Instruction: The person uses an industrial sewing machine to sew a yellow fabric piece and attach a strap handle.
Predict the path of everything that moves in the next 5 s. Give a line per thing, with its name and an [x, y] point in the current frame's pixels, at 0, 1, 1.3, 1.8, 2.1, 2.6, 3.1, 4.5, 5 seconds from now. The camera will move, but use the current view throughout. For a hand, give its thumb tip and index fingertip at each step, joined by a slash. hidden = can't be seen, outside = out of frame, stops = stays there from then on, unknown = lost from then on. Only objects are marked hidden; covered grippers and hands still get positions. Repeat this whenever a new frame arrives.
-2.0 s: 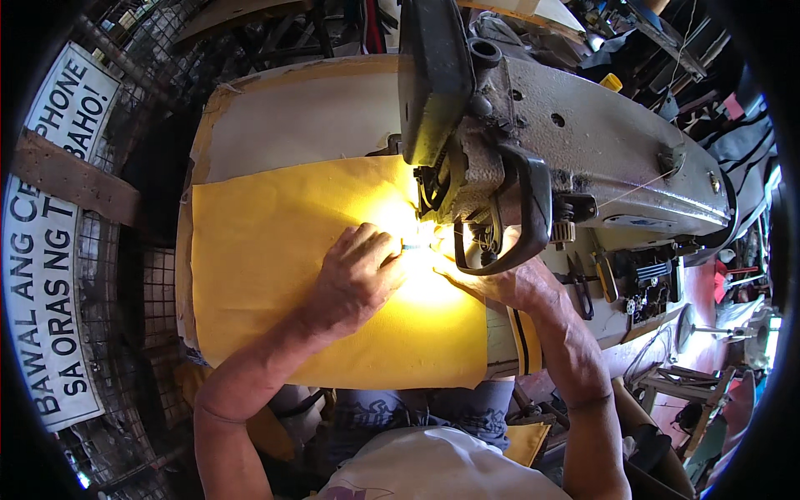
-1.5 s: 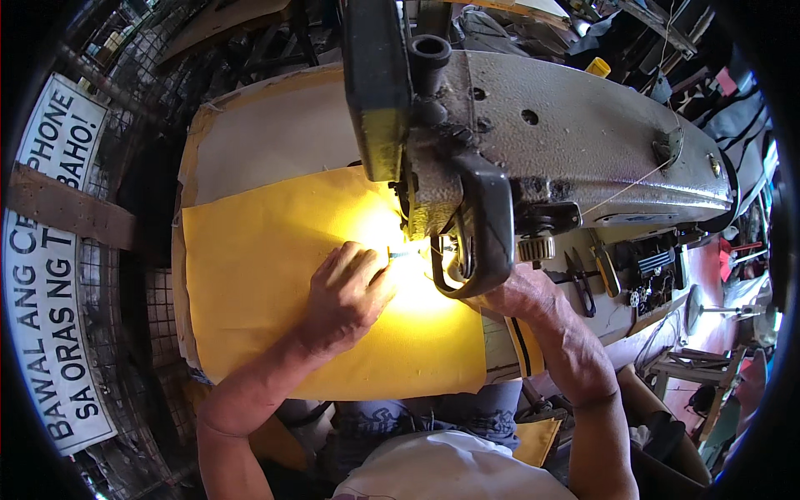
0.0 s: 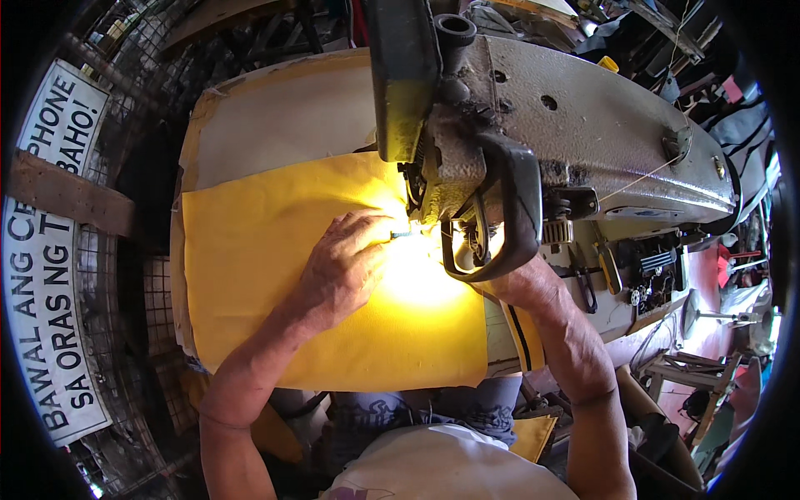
yellow strap with black stripe: [520, 327] [518, 330] [517, 327] [516, 326] [514, 316] [514, 320] [514, 321] [514, 323] [521, 345]
left hand: [392, 264]/[407, 243] [394, 274]/[406, 246] [396, 268]/[411, 239] [395, 267]/[409, 241] [397, 268]/[411, 239] [397, 268]/[414, 237] [394, 268]/[411, 236] [392, 262]/[411, 236] [355, 249]/[398, 227]
right hand: [461, 266]/[469, 260] [449, 266]/[466, 262] [452, 259]/[471, 258] [450, 257]/[470, 259] [455, 258]/[465, 258] [448, 254]/[459, 248] [455, 253]/[462, 255] [451, 251]/[459, 245] [442, 268]/[425, 249]

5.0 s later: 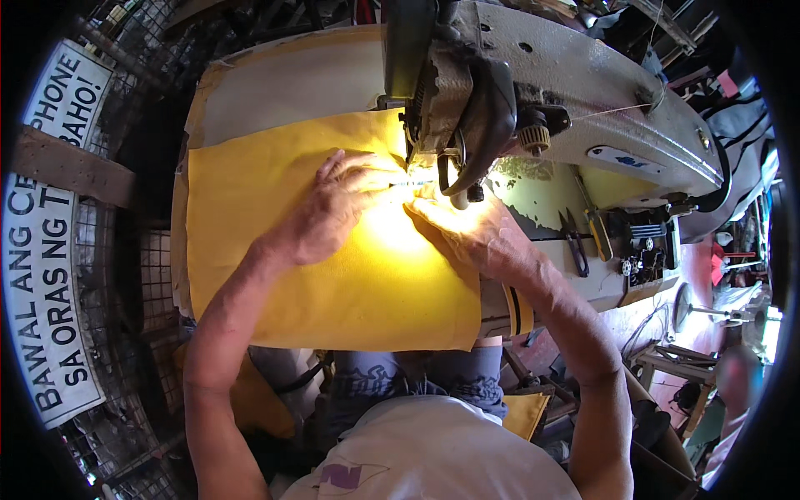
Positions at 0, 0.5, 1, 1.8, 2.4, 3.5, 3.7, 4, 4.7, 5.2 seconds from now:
yellow fabric panel: [332, 232] [333, 234] [334, 233] [332, 227] [336, 225] [335, 229] [336, 235] [368, 252] [437, 250] [434, 246]
yellow strap with black stripe: [515, 302] [516, 305] [517, 300] [508, 269] [508, 266] [509, 270] [499, 280] [479, 302] [567, 232] [563, 228]
black sewing machine handwheel: [724, 172] [724, 172] [724, 172] [725, 160] [724, 156] [723, 178] stops
left hand: [355, 205]/[397, 184] [388, 211]/[403, 194] [389, 209]/[410, 191] [386, 194]/[399, 180] [388, 189]/[399, 176] [385, 180]/[396, 167] [386, 178]/[398, 168] [392, 195]/[397, 172] [384, 221]/[389, 188] [379, 224]/[383, 186]
right hand: [438, 226]/[422, 206] [448, 230]/[421, 203] [455, 230]/[426, 202] [715, 100]/[716, 89] [706, 120]/[696, 95] [577, 356]/[591, 327] [482, 340]/[493, 320] [466, 348]/[481, 328] [484, 235]/[477, 203] [435, 225]/[424, 202]

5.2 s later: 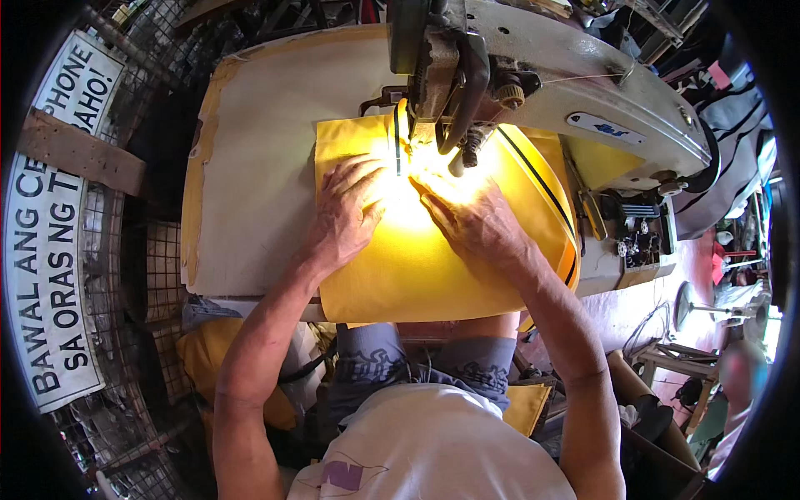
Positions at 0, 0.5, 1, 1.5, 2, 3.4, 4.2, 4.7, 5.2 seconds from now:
yellow fabric panel: [435, 222] [433, 221] [434, 221] [435, 220] [433, 221] [431, 219] [434, 212] [449, 226] [452, 234]
yellow strap with black stripe: [556, 204] [554, 202] [554, 203] [555, 202] [554, 204] [554, 191] [558, 195] [570, 227] [580, 234]
left hand: [383, 203]/[387, 167] [375, 198]/[380, 156] [375, 177]/[395, 160] [387, 179]/[402, 168] [383, 176]/[396, 170] [391, 195]/[404, 162] [392, 189]/[403, 151] [380, 186]/[394, 144] [381, 185]/[392, 135]
right hand: [435, 202]/[425, 181] [434, 193]/[425, 173] [435, 195]/[428, 177] [434, 188]/[432, 175] [435, 193]/[427, 177] [466, 210]/[458, 184] [705, 178]/[706, 159] [583, 305]/[584, 298] [523, 312]/[534, 308]

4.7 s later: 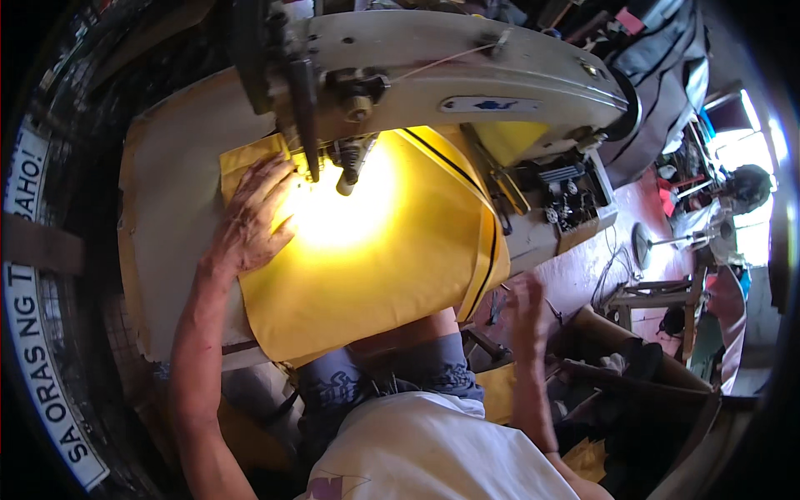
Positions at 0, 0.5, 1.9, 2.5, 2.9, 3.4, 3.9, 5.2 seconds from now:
yellow fabric panel: [365, 240] [367, 248] [337, 190] [335, 192] [333, 179] [331, 172] [315, 164] [252, 184]
yellow strap with black stripe: [488, 210] [498, 215] [194, 164] [196, 162] [195, 151] [194, 153] [183, 177] [274, 339]
left hand: [290, 219]/[295, 175] [290, 217]/[290, 166] [310, 229]/[308, 201] [311, 244]/[312, 204] [304, 231]/[307, 189] [303, 227]/[297, 175] [268, 184]/[264, 149] [323, 245]/[311, 196]
right hand: [527, 280]/[527, 272] [461, 305]/[472, 298] [335, 236]/[323, 209] [342, 233]/[329, 207] [438, 249]/[427, 201] [613, 56]/[608, 50] [602, 112]/[609, 85] [343, 227]/[342, 208]

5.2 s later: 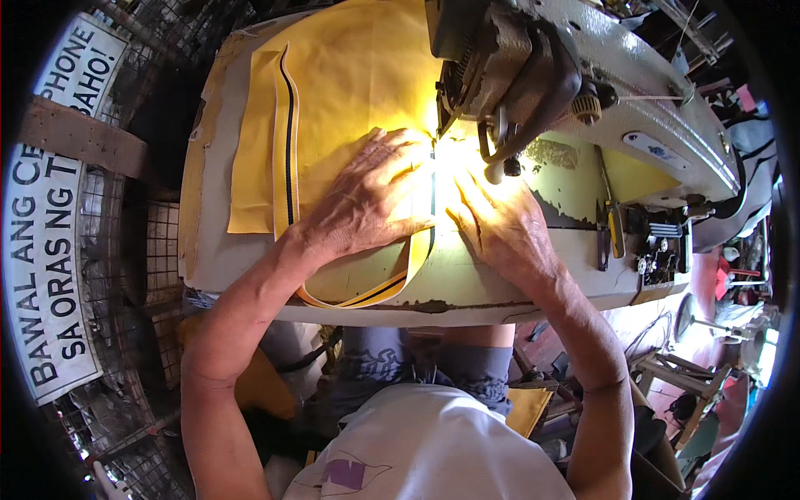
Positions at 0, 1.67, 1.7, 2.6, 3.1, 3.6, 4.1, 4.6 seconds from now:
yellow fabric panel: [369, 131] [360, 124] [360, 126] [348, 231] stops
yellow strap with black stripe: [344, 304] [348, 276] [349, 277] [553, 281] stops
left hand: [429, 220]/[434, 166] [423, 197]/[434, 130] [422, 196]/[433, 129] [414, 196]/[427, 165] [416, 194]/[430, 162] [416, 197]/[428, 167] [411, 202]/[428, 172] [411, 210]/[426, 174]
right hand: [457, 209]/[460, 189] [740, 165]/[733, 156] [740, 168]/[732, 161] [735, 199]/[736, 198] [650, 241]/[670, 225] [647, 243]/[653, 226] [647, 244]/[655, 227] [647, 246]/[669, 232]

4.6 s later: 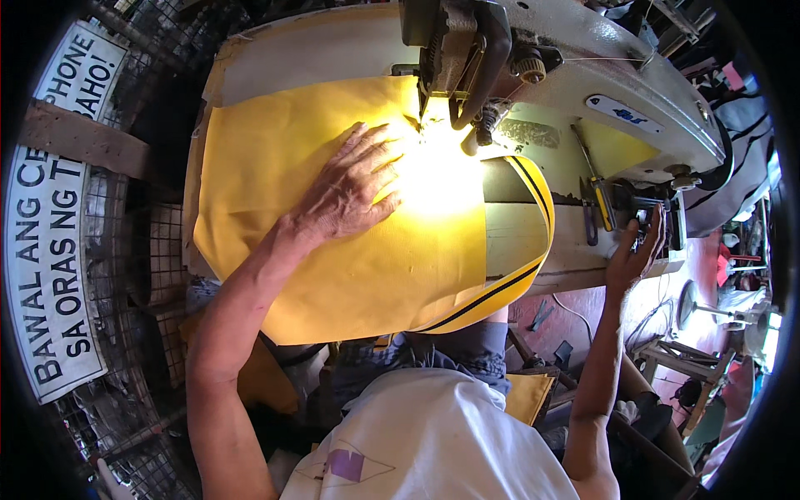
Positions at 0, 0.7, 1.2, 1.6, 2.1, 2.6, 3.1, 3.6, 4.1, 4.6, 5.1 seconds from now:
yellow fabric panel: [345, 212] [344, 194] [347, 193] [348, 190] [347, 195] [344, 194] [346, 196] [349, 144] [349, 139] [353, 152] [406, 177]
yellow strap with black stripe: [545, 254] [540, 239] [540, 241] [539, 237] [539, 239] [537, 240] [534, 239] [503, 215] [500, 214] [491, 217] [486, 215]
left hand: [399, 191]/[412, 157] [403, 185]/[413, 147] [404, 183]/[418, 141] [404, 178]/[417, 139] [404, 182]/[411, 134] [402, 176]/[409, 128] [401, 145]/[410, 115] [398, 91]/[407, 71] [401, 90]/[408, 72] [389, 96]/[391, 74] [464, 252]/[461, 223]
right hand: [637, 222]/[658, 206] [637, 225]/[656, 210] [635, 222]/[654, 205] [634, 222]/[652, 204] [633, 222]/[642, 204] [735, 146]/[740, 134] [732, 137]/[730, 127] [713, 114]/[711, 106] [732, 142]/[725, 122] [573, 265]/[567, 230] [491, 229]/[495, 206]

